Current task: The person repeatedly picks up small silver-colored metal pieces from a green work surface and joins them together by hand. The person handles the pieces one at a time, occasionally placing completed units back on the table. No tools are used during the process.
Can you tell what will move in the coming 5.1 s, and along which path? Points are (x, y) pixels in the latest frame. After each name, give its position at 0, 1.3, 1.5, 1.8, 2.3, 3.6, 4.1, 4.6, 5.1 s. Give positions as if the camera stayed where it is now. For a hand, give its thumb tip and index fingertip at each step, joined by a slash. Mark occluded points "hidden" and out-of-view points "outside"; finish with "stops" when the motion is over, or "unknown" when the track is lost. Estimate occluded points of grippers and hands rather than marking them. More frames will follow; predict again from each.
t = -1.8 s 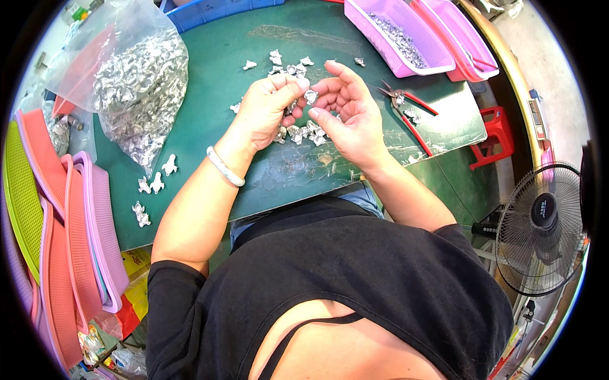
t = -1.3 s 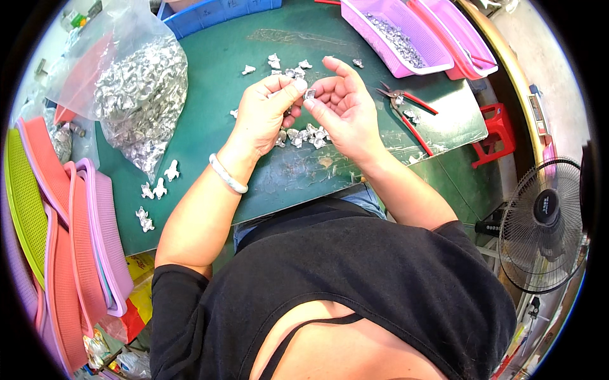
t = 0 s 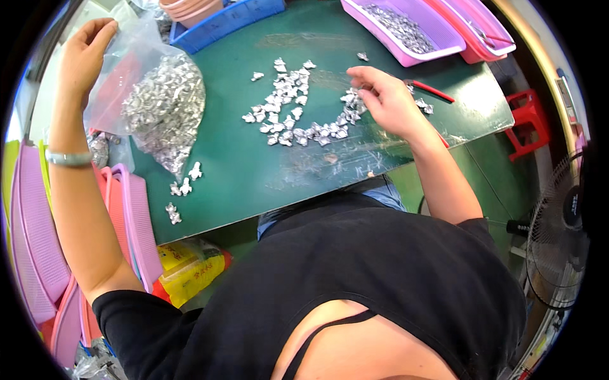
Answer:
small silver metal piece: hidden (340, 95) (340, 94) (337, 95) (334, 94) (328, 92) hidden hidden hidden
left hand: (113, 28)/(113, 26) (330, 94)/(334, 101) (329, 93)/(333, 101) (327, 92)/(331, 101) (324, 93)/(328, 101) (316, 89)/(322, 97) (330, 92)/(335, 98) (327, 92)/(332, 101) (326, 93)/(330, 99)
right hand: (361, 91)/(350, 72) (347, 91)/(338, 76) (346, 90)/(338, 74) (345, 90)/(336, 75) (351, 113)/(336, 91) (351, 98)/(341, 76) (351, 96)/(344, 64) stops

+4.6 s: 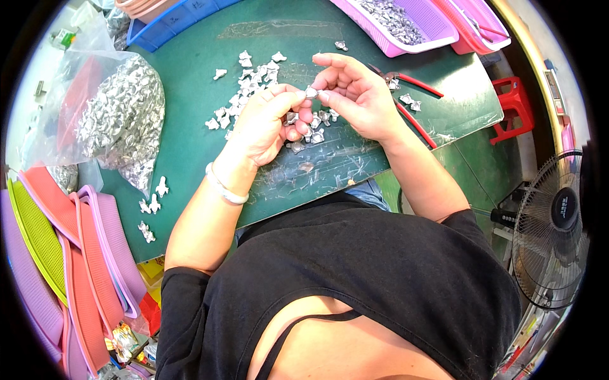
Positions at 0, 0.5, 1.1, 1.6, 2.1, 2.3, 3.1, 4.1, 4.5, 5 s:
left hand: (299, 92)/(305, 101) (299, 92)/(303, 99) (296, 90)/(303, 97) (296, 91)/(303, 94) (298, 91)/(303, 93) (296, 91)/(301, 92) (303, 95)/(309, 105) (297, 93)/(303, 99) (290, 91)/(297, 91) (289, 89)/(294, 92)
right hand: (324, 96)/(316, 61) (324, 96)/(316, 62) (323, 96)/(316, 58) (324, 96)/(319, 57) (324, 97)/(320, 57) (328, 92)/(323, 56) (324, 104)/(314, 75) (325, 99)/(317, 64) (338, 83)/(332, 56) (330, 95)/(321, 63)

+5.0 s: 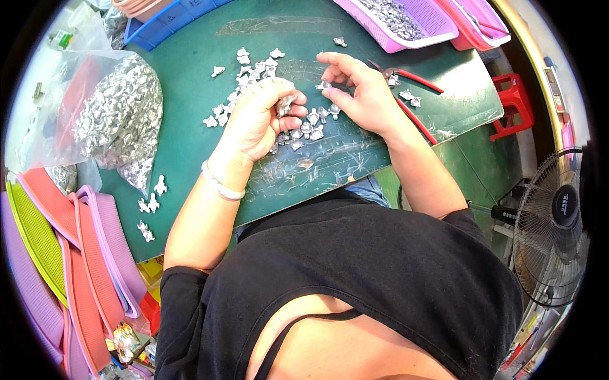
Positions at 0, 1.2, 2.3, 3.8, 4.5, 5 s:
small silver metal piece: (324, 85) (304, 88) hidden hidden hidden hidden
small silver metal piece: hidden hidden (321, 98) (310, 91) hidden hidden
small silver metal piece: hidden hidden hidden hidden (337, 106) (325, 96)
handful of silver metal pieces: (284, 105) (281, 112) (290, 116) (289, 115) (286, 103) (288, 117)
left hand: (288, 85)/(293, 88) (293, 89)/(297, 94) (300, 94)/(306, 100) (296, 92)/(305, 99) (283, 92)/(297, 85) (298, 89)/(303, 101)
right hand: (329, 91)/(320, 59) (336, 111)/(315, 88) (324, 106)/(315, 67) (327, 95)/(320, 58) (348, 110)/(323, 85) (334, 100)/(322, 71)

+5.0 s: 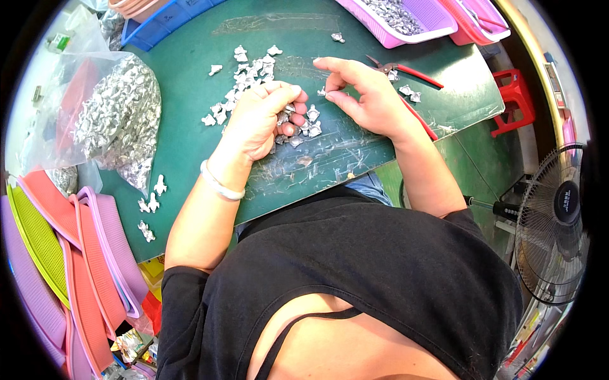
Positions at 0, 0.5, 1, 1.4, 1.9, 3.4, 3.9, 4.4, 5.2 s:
small silver metal piece: (323, 92) (312, 92) (309, 90) (303, 86) hidden hidden hidden hidden hidden
small silver metal piece: (347, 99) (348, 100) (348, 100) (346, 101) (344, 106) (304, 86) hidden hidden hidden
small silver metal piece: hidden hidden hidden hidden hidden hidden (315, 110) (311, 110) (302, 99)
handful of silver metal pieces: (285, 114) (288, 116) (285, 117) (287, 110) (284, 104) (282, 117) (260, 110) (263, 115) (274, 125)
left hand: (296, 86)/(301, 98) (300, 91)/(306, 103) (296, 92)/(303, 101) (289, 92)/(298, 90) (275, 87)/(289, 82) (291, 90)/(296, 95) (257, 83)/(274, 84) (273, 88)/(281, 94) (286, 100)/(295, 109)
right hand: (332, 96)/(319, 67) (328, 96)/(320, 58) (355, 106)/(340, 78) (354, 103)/(336, 76) (352, 104)/(332, 74) (327, 97)/(316, 55) (323, 107)/(308, 78) (319, 111)/(307, 78) (314, 91)/(300, 57)

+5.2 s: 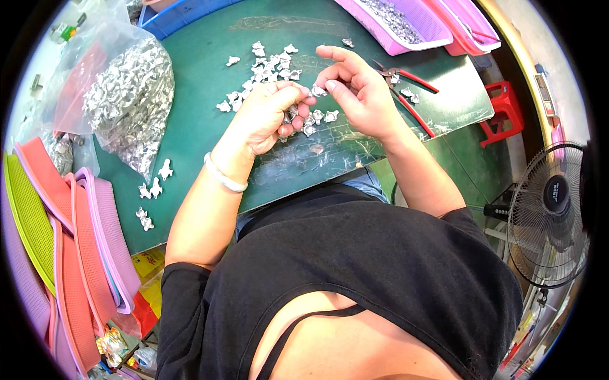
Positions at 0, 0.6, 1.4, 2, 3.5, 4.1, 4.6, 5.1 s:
small silver metal piece: (347, 43) (347, 43) (347, 43) (347, 43) (347, 43) (347, 43) (347, 43) (319, 53)
small silver metal piece: (319, 91) (297, 79) hidden hidden hidden hidden hidden hidden
small silver metal piece: (331, 116) (331, 116) (331, 116) (332, 110) (308, 84) (308, 83) hidden hidden
handful of silver metal pieces: (290, 113) (276, 104) (277, 101) (272, 100) (289, 109) (289, 110) (269, 94) (278, 102)
left hand: (304, 91)/(310, 100) (284, 81)/(292, 83) (285, 73)/(289, 82) (276, 73)/(284, 81) (299, 84)/(305, 95) (297, 83)/(304, 93) (271, 69)/(281, 71) (284, 72)/(293, 80)
right hand: (330, 84)/(321, 53) (324, 78)/(312, 47) (297, 71)/(288, 44) (338, 119)/(314, 86) (322, 83)/(317, 45) (327, 78)/(322, 40) (370, 22)/(366, 1) (325, 58)/(316, 25)

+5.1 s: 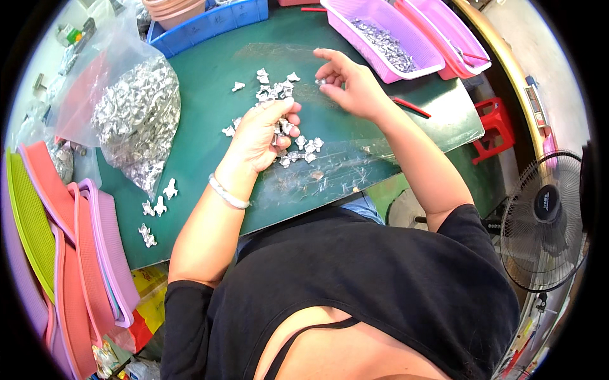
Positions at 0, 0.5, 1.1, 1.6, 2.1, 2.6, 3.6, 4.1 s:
small silver metal piece: (321, 83) (303, 107) (304, 105) (303, 109) (303, 110) (307, 112) (302, 114) (308, 106)
handful of silver metal pieces: (282, 129) (285, 131) (286, 131) (291, 135) (292, 136) (292, 138) (286, 136) (288, 134)
left hand: (288, 101)/(296, 109) (292, 106)/(296, 115) (295, 104)/(298, 114) (299, 107)/(301, 117) (300, 107)/(303, 119) (303, 110)/(303, 121) (292, 110)/(297, 122) (296, 107)/(302, 120)
right hand: (326, 87)/(318, 55) (314, 111)/(304, 70) (320, 107)/(313, 77) (316, 109)/(310, 83) (315, 110)/(309, 84) (317, 112)/(313, 85) (312, 122)/(307, 81) (320, 114)/(312, 84)

